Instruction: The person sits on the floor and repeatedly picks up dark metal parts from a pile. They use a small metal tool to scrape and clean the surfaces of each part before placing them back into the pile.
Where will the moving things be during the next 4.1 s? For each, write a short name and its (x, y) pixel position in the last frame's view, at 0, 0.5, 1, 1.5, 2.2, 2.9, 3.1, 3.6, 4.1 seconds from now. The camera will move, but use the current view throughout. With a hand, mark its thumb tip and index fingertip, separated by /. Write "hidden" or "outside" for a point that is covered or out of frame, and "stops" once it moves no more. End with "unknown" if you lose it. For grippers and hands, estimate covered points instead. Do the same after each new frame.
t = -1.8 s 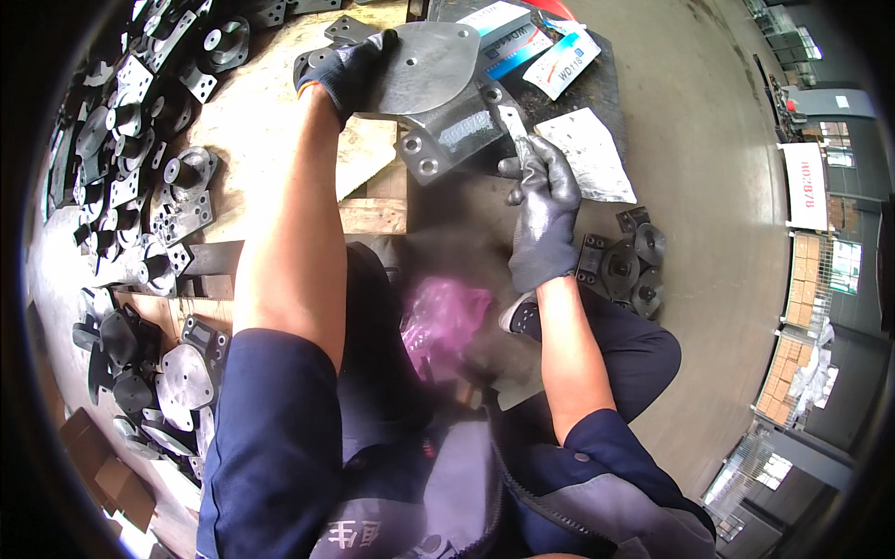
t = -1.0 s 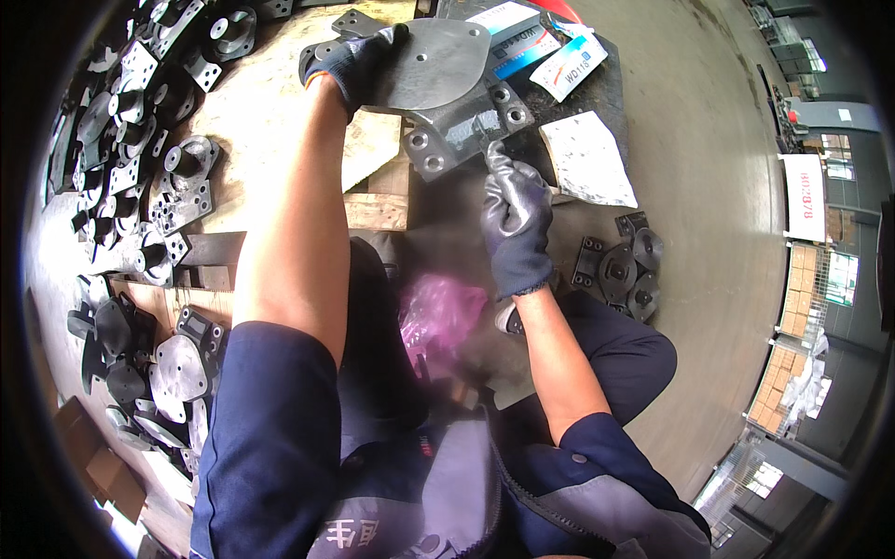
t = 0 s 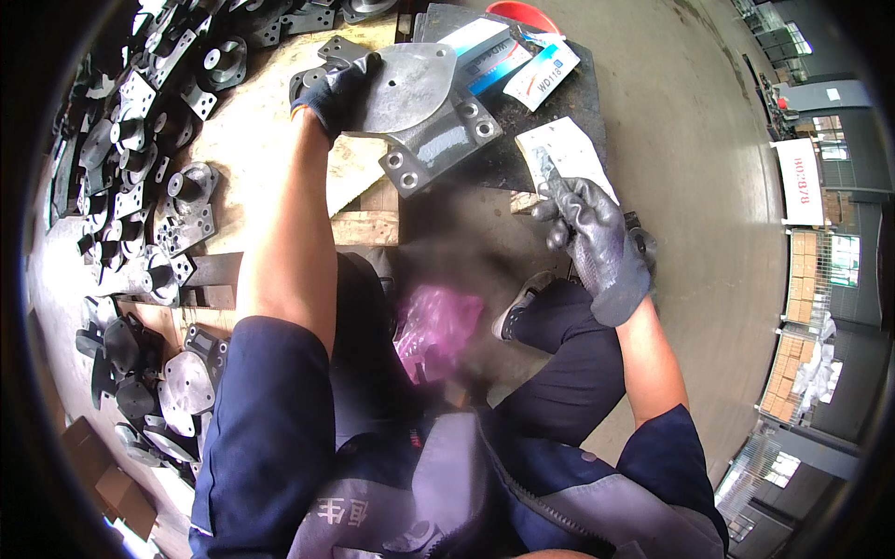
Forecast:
small flat metal scraper: (550, 172) (555, 206) (597, 219) (586, 208) (587, 201) (586, 197) (575, 200) (576, 200) (557, 186)
left hand: (374, 61)/(357, 74) (383, 60)/(385, 70) (378, 66)/(376, 75) (367, 50)/(363, 68) (371, 75)/(365, 74) (376, 63)/(377, 79) (381, 61)/(379, 77) (375, 63)/(376, 75) (387, 57)/(392, 69)
right hand: (562, 192)/(553, 190) (559, 212)/(551, 205) (599, 237)/(598, 225) (578, 225)/(575, 222) (585, 214)/(580, 216) (585, 203)/(579, 204) (581, 198)/(572, 206) (575, 205)/(571, 209) (558, 204)/(546, 198)

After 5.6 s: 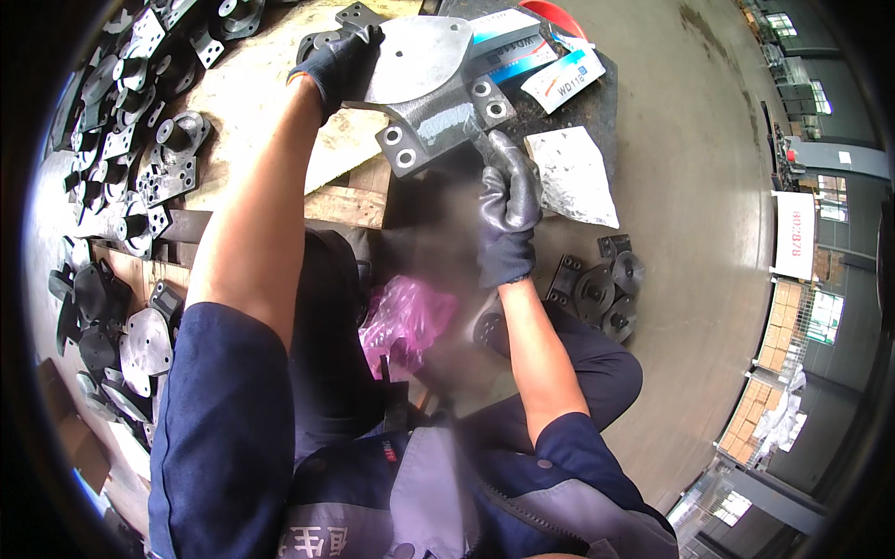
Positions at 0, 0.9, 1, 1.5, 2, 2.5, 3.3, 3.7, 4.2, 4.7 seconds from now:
small flat metal scraper: (484, 144) (490, 152) (495, 157) (506, 147) (496, 149) (496, 155) (490, 130) (482, 133) (466, 152) (488, 143)
right hand: (497, 168)/(497, 139) (503, 183)/(504, 183) (511, 193)/(504, 186) (517, 194)/(515, 152) (521, 191)/(510, 154) (510, 192)/(503, 159) (507, 180)/(502, 139) (497, 170)/(495, 144) (474, 181)/(478, 157) (490, 165)/(501, 149)

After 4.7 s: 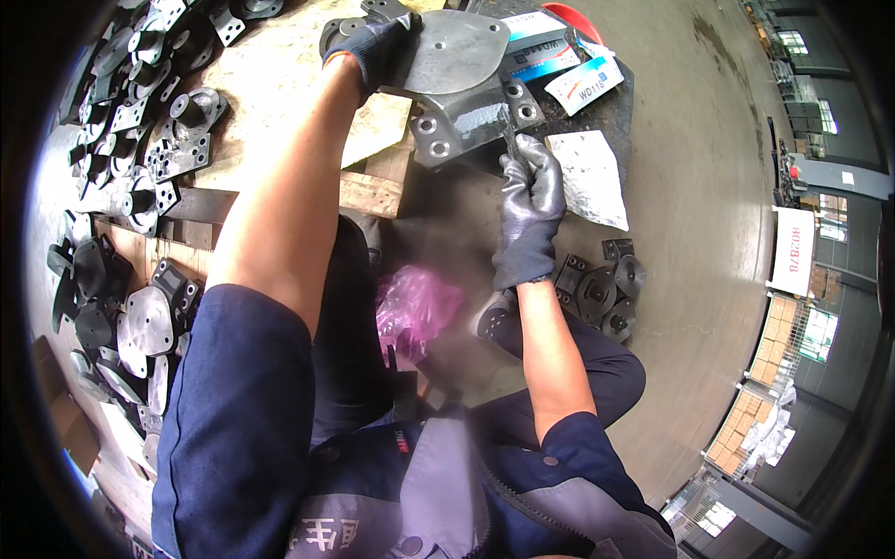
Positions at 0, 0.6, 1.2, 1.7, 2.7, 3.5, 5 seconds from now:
small flat metal scraper: (510, 140) (488, 146) (488, 149) (494, 142) (521, 152) (624, 249) hidden
left hand: (407, 25)/(397, 43) (411, 26)/(391, 42) (413, 25)/(391, 43) (411, 25)/(395, 39) (404, 24)/(391, 40) (435, 11)/(427, 28) (429, 20)/(432, 37)
right hand: (510, 161)/(523, 146) (494, 170)/(503, 152) (498, 173)/(498, 163) (500, 161)/(499, 154) (523, 191)/(526, 169) (618, 263)/(614, 257) (577, 206)/(570, 214)

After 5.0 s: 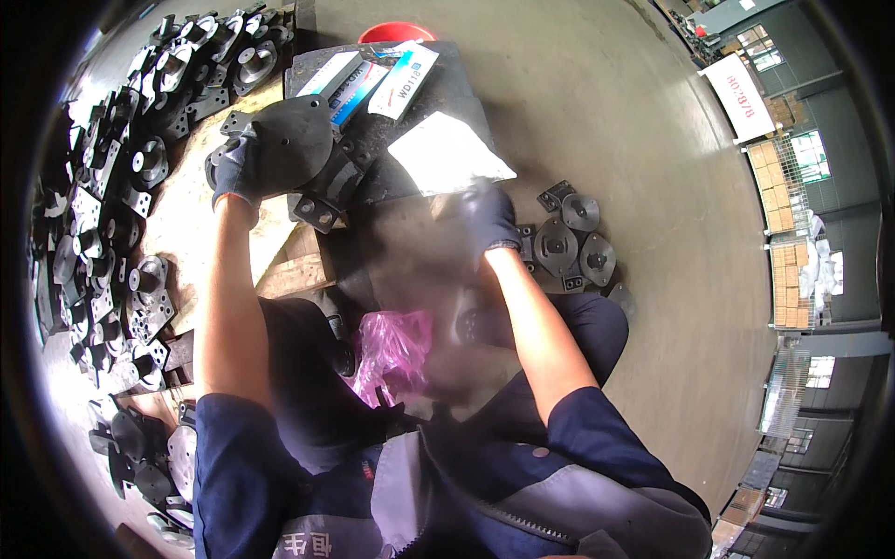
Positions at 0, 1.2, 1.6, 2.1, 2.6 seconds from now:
small flat metal scraper: hidden (500, 197) (413, 177) (374, 173) (448, 177)
left hand: (251, 125)/(263, 134) (242, 127)/(252, 143) (244, 126)/(255, 142) (247, 133)/(253, 150) (241, 136)/(250, 149)
right hand: (468, 183)/(468, 193) (501, 210)/(496, 211) (422, 189)/(414, 179) (389, 182)/(381, 173) (459, 192)/(455, 175)

